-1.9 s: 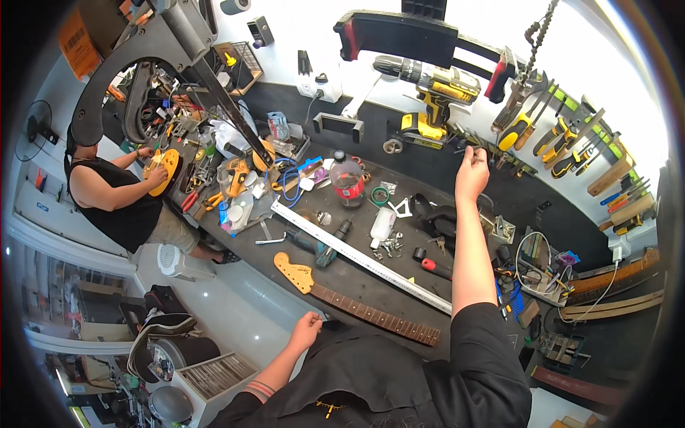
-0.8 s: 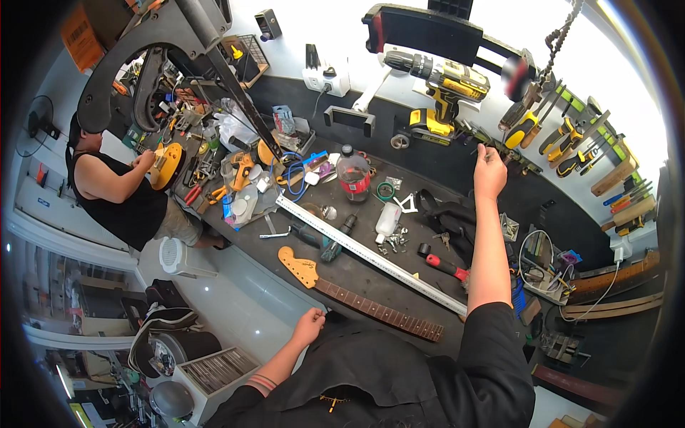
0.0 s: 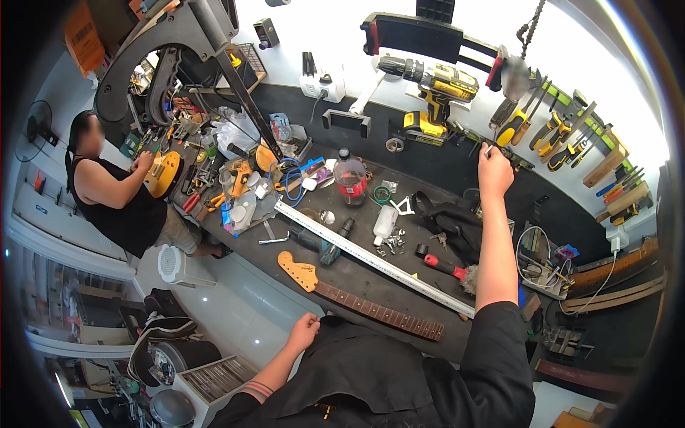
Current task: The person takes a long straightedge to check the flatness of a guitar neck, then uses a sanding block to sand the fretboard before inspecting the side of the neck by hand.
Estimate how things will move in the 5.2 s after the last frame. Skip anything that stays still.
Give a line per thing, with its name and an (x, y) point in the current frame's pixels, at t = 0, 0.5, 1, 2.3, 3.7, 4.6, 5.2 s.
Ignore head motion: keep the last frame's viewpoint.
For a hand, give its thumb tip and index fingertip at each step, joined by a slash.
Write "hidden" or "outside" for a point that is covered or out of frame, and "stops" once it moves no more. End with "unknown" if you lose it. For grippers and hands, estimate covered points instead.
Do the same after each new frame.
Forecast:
left hand: (318, 323)/(317, 321) (308, 332)/(308, 330) (322, 320)/(322, 318) (313, 329)/(313, 327) (334, 324)/(339, 318) (303, 346)/(305, 338) (312, 337)/(314, 330)
right hand: (484, 143)/(487, 158) (481, 149)/(486, 159) (481, 176)/(481, 177) (487, 142)/(488, 137) (384, 233)/(389, 228) (369, 218)/(369, 213) (469, 178)/(472, 179)

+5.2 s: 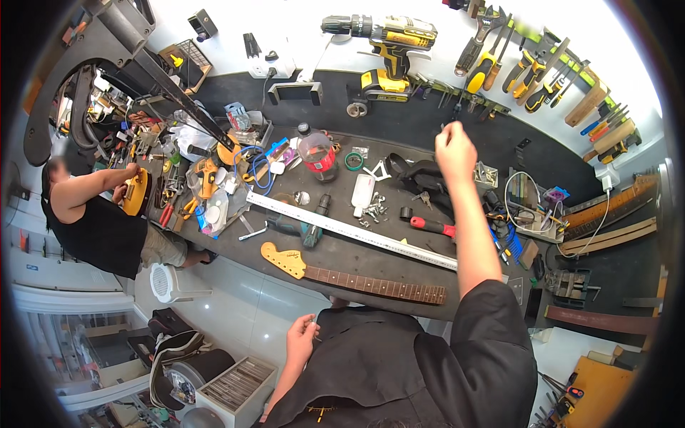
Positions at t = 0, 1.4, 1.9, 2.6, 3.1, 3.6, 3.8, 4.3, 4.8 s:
long metal straightedge: (364, 235) (364, 235) (364, 235) (369, 234) (370, 258) (367, 287) stops
left hand: (313, 324)/(314, 316) (323, 317)/(324, 310) (325, 310)/(326, 304) (326, 278)/(329, 271) (331, 256)/(341, 239) (324, 281)/(325, 277) stops
right hand: (442, 131)/(445, 131) (454, 99)/(452, 86) (437, 161)/(437, 148) (414, 253)/(417, 237) (432, 274)/(433, 269) (422, 298)/(423, 293) stops

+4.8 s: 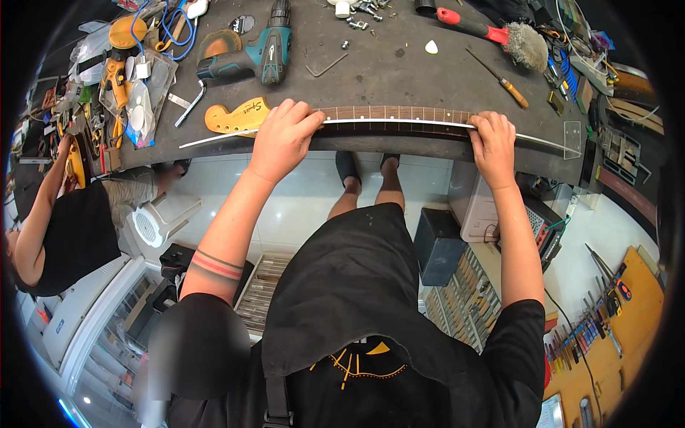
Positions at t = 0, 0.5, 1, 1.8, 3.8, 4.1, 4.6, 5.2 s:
long metal straightedge: (383, 120) (384, 120) (384, 122) (452, 225) hidden hidden hidden hidden
wooden guitar neck: (358, 113) (356, 113) (356, 114) (356, 75) stops
left hand: (315, 126)/(318, 118) (316, 126)/(318, 118) (316, 127)/(319, 120) (269, 196)/(262, 199) (410, 114)/(408, 105) (406, 111)/(401, 102) (414, 111)/(408, 101) (416, 113)/(409, 106)
right hand: (470, 129)/(472, 120) (471, 129)/(472, 119) (471, 130)/(472, 121) (486, 208)/(512, 182) unknown

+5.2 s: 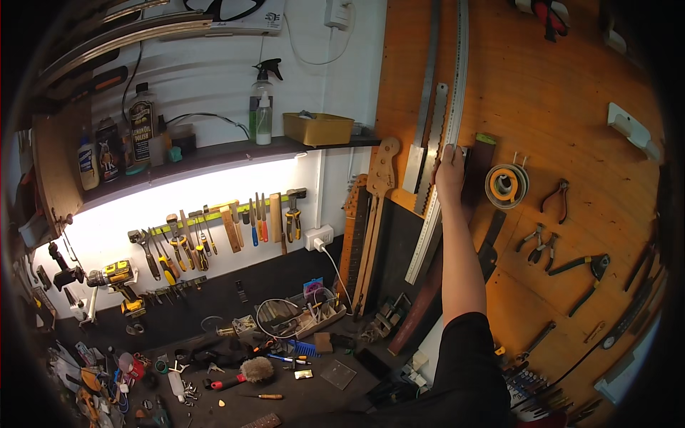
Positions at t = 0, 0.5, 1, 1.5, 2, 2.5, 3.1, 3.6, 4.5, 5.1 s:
long metal straightedge: (453, 128) (452, 130) (453, 131) (430, 199) (415, 241) stops
wooden guitar neck: (260, 423) (260, 423) (260, 423) (260, 423) (260, 423) outside outside stops
right hand: (448, 145)/(440, 152) (447, 146)/(439, 151) (444, 146)/(436, 153) (412, 256)/(409, 258) outside outside outside/(351, 423) (329, 424)/(334, 407) (323, 427)/(329, 414) outside/(329, 415)

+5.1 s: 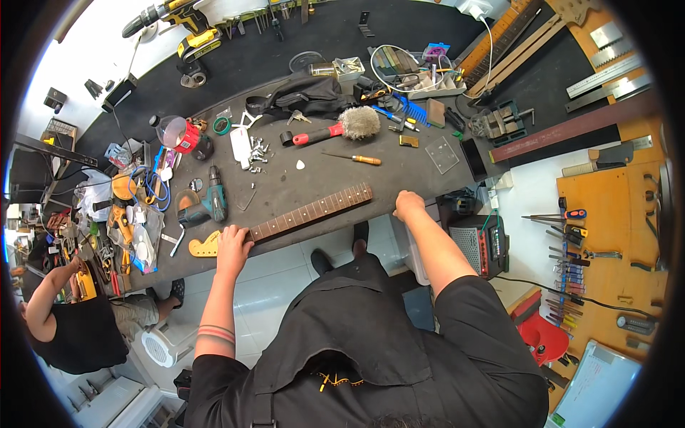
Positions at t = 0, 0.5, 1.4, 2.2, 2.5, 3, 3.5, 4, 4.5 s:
olive-brown sanding block: hidden hidden hidden (391, 64) (398, 50) (415, 70) (352, 187) (268, 234) (250, 233)
left hand: (250, 245)/(245, 231) (254, 243)/(249, 230) (262, 246)/(262, 230) (292, 249)/(281, 229) (295, 249)/(281, 228) (299, 240)/(285, 225) (374, 200)/(349, 175) (284, 234)/(265, 227) (274, 233)/(269, 224)
right hand: (392, 213)/(404, 200) (390, 214)/(401, 200) (395, 185)/(397, 185) (395, 64)/(396, 55) (406, 47)/(405, 46) (423, 60)/(419, 56) (355, 185)/(343, 168) (347, 210)/(337, 190) (346, 212)/(336, 191)

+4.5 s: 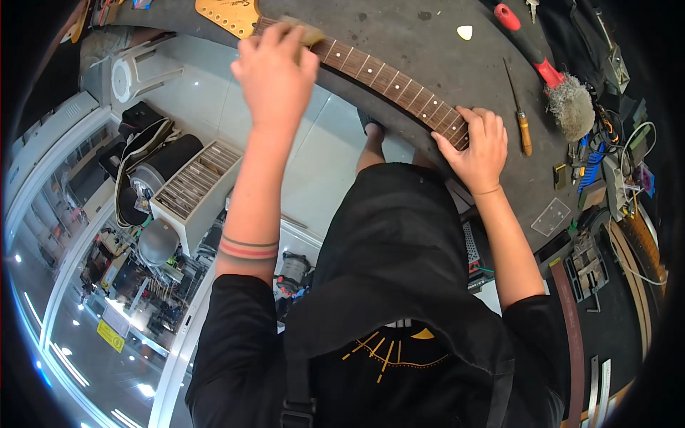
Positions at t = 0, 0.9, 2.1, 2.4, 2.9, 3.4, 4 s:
wooden guitar neck: (359, 66) (364, 65) (359, 61) (360, 57) (359, 51) (362, 48) (372, 47)
olive-brown sanding block: (300, 34) (355, 55) (297, 33) (311, 42) (299, 51) (283, 48) (315, 60)
left hand: (333, 63)/(339, 45) (351, 78)/(356, 54) (305, 56)/(305, 35) (310, 64)/(315, 40) (301, 73)/(304, 49) (292, 72)/(293, 46) (304, 76)/(306, 51)
right hand: (438, 134)/(461, 108) (441, 136)/(462, 109) (447, 136)/(467, 110) (447, 136)/(468, 110) (452, 138)/(472, 110) (456, 137)/(474, 110) (460, 137)/(477, 110)

